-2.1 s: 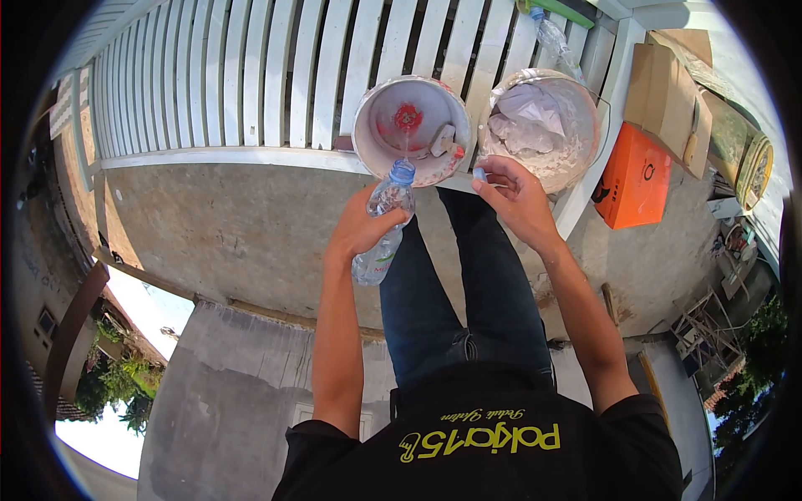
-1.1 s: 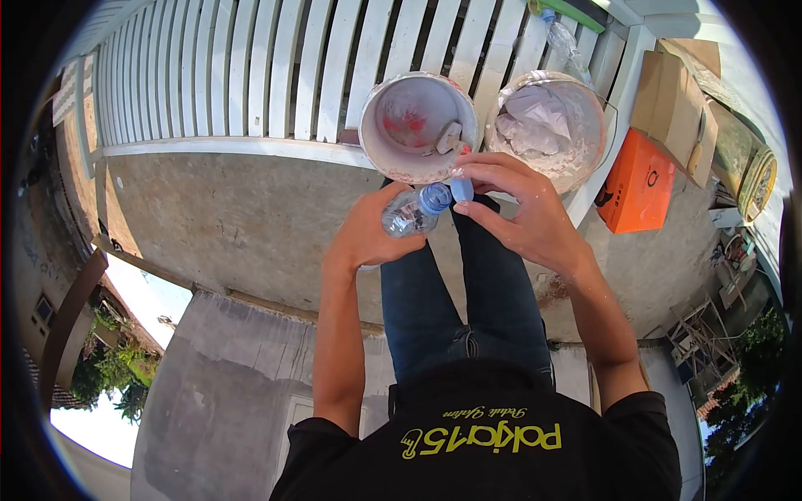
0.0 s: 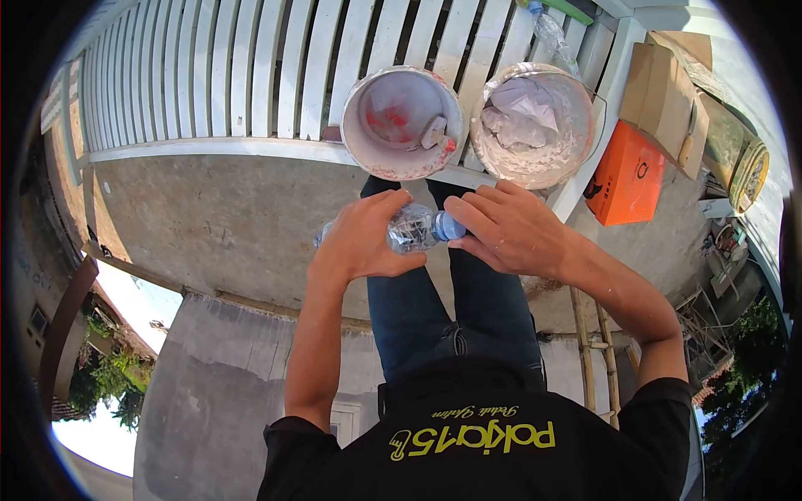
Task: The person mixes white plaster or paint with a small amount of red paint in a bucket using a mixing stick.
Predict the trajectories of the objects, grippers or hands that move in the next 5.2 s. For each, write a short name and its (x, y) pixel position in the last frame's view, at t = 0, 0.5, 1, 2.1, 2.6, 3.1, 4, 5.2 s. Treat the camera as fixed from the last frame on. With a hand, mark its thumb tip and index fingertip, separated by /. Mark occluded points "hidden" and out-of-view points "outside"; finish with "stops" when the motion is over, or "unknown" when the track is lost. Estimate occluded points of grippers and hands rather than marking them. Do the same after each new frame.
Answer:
clear plastic water bottle: (393, 232) (418, 228) (530, 44) (509, 39) (505, 55) stops
blue bottle cap: (451, 225) (470, 218) (624, 68) hidden hidden hidden hidden hidden
white bucket with red paint patches: (401, 123) (401, 123) (401, 123) (367, 181) (329, 387) (371, 473) (401, 487) (401, 494)
paint-covered mixing brush with red handle: (436, 134) (436, 134) (436, 134) (409, 179) (376, 337) (356, 439) (378, 468) (384, 466)
left hand: (417, 254)/(407, 206) (446, 246)/(432, 190) (368, 164)/(317, 135) (359, 227)/(331, 199) (346, 391)/(314, 369) (378, 461)/(357, 452) (397, 474)/(382, 471) (397, 479)/(380, 479)
right hand: (457, 246)/(453, 209) (439, 229)/(467, 210) (579, 42)/(611, 53) (505, 64)/(525, 16) (396, 353)/(381, 340) (369, 445)/(360, 443) (382, 464)/(379, 458) (395, 460)/(391, 456)

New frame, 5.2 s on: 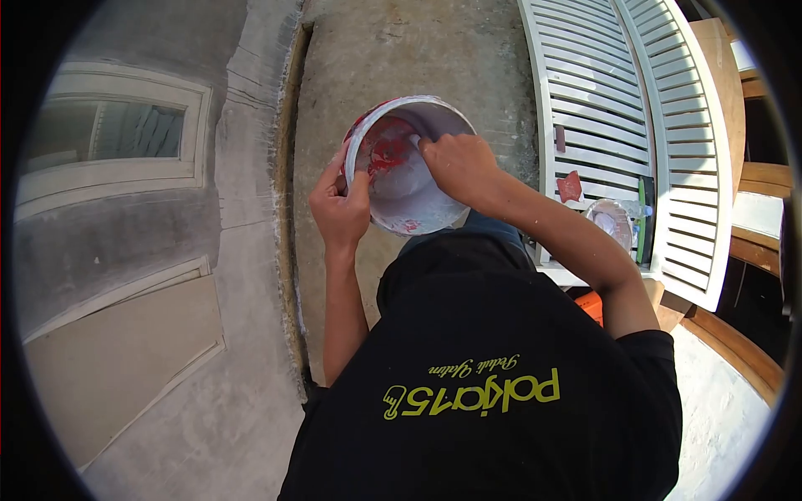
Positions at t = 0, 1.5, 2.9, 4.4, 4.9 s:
white bucket with red paint patches: (411, 165) (391, 153) (382, 143) (402, 156) (403, 157)
paint-covered mixing brush with red handle: (419, 144) (405, 146) (398, 134) (436, 154) (436, 151)
left hand: (358, 173)/(349, 142) (352, 158)/(342, 130) (335, 159)/(325, 134) (351, 157)/(346, 127) (349, 160)/(344, 129)
right hand: (439, 161)/(438, 156) (423, 164)/(425, 165) (418, 157)/(421, 160) (360, 185)/(355, 183) (366, 183)/(361, 181)

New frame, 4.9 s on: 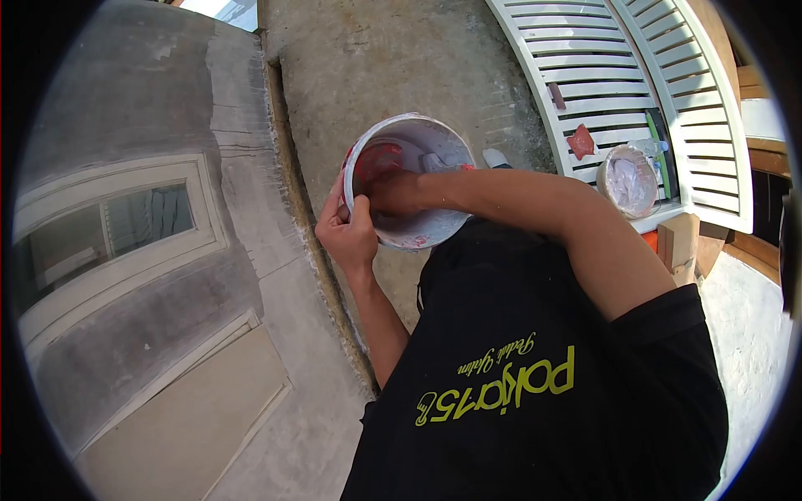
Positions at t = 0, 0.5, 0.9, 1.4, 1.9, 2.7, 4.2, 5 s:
white bucket with red paint patches: (410, 180) (393, 182) (389, 185) (387, 189) (378, 192) (371, 178) (360, 162) (356, 163)
paint-covered mixing brush with red handle: (440, 164) (430, 174) (421, 182) (410, 192) (402, 186) (391, 177) (368, 193) (372, 187)
left hand: (358, 200)/(343, 171) (343, 205)/(328, 179) (342, 209)/(326, 184) (345, 211)/(327, 186) (337, 212)/(320, 187) (337, 204)/(315, 183) (321, 203)/(301, 182) (320, 193)/(298, 170)
right hand: (383, 210)/(377, 208) (383, 190)/(374, 184) (392, 198)/(382, 193) (408, 175)/(400, 175) (383, 166)/(376, 171) (410, 186)/(419, 184) (377, 190)/(394, 183) (380, 182)/(392, 168)

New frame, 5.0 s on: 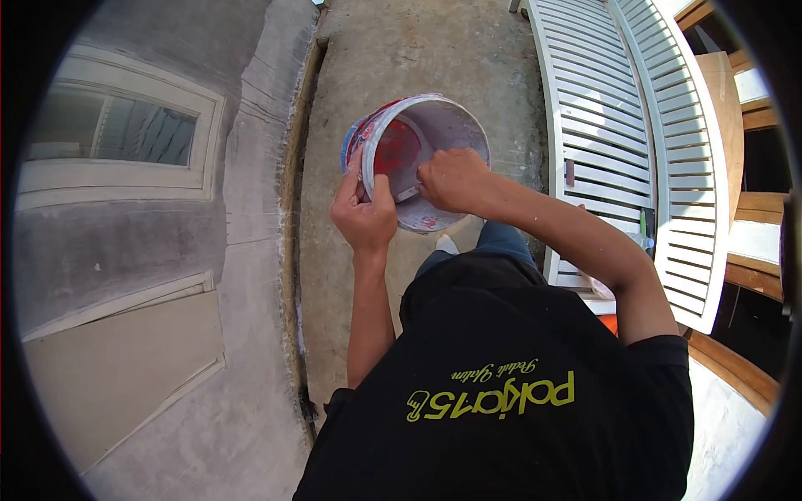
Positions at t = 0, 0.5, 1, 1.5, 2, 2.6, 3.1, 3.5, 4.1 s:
white bucket with red paint patches: (419, 163) (420, 163) (420, 168) (420, 170) (426, 175) (432, 170) (431, 172) (434, 171) (428, 173)
paint-covered mixing brush with red handle: (412, 192) (423, 182) (423, 190) (433, 178) (437, 171) (433, 195) (444, 165) (426, 192) (431, 187)
left hand: (372, 176)/(360, 145) (381, 168)/(367, 142) (390, 170)/(376, 147) (392, 167)/(382, 142) (399, 167)/(393, 142) (398, 171)/(387, 142) (399, 176)/(387, 146) (394, 180)/(382, 149) (390, 181)/(378, 151)
right hand: (423, 190)/(436, 182) (440, 176)/(442, 170) (439, 182)/(442, 178) (451, 179)/(452, 176) (453, 171)/(450, 167) (448, 192)/(455, 184) (457, 172)/(458, 171) (441, 188)/(450, 183) (443, 184)/(450, 178)

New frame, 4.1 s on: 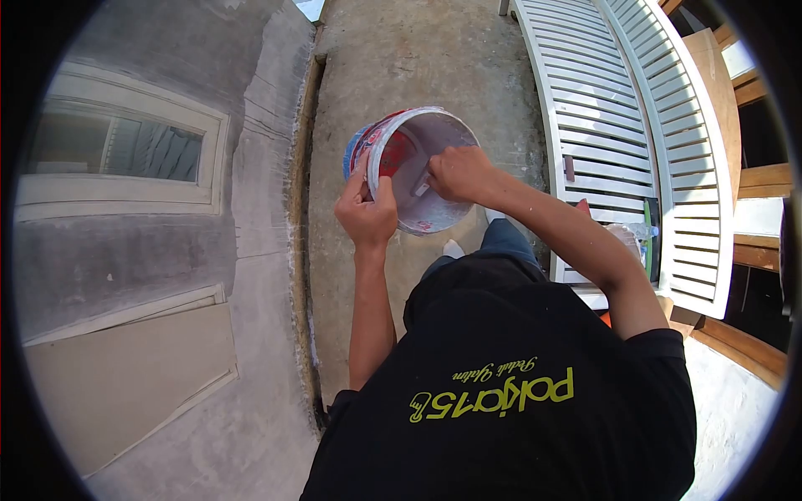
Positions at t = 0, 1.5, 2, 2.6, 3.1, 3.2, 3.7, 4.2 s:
white bucket with red paint patches: (416, 169) (332, 147) (273, 134) (265, 114) (274, 102) (271, 105) (264, 111) (241, 135)
paint-covered mixing brush with red handle: (424, 184) (367, 155) (288, 148) (286, 128) (292, 120) (285, 111) (275, 125) (250, 128)
left hand: (381, 179)/(368, 152) (303, 175)/(284, 156) (248, 170)/(227, 159) (242, 139)/(224, 134) (249, 123)/(232, 118) (246, 124)/(230, 119) (241, 133)/(228, 130) (224, 150)/(214, 147)
right hand: (435, 180)/(441, 175) (392, 154)/(393, 141) (293, 147)/(298, 135) (301, 124)/(299, 117) (308, 115)/(305, 113) (300, 103)/(299, 102) (283, 118)/(285, 116) (256, 122)/(259, 118)

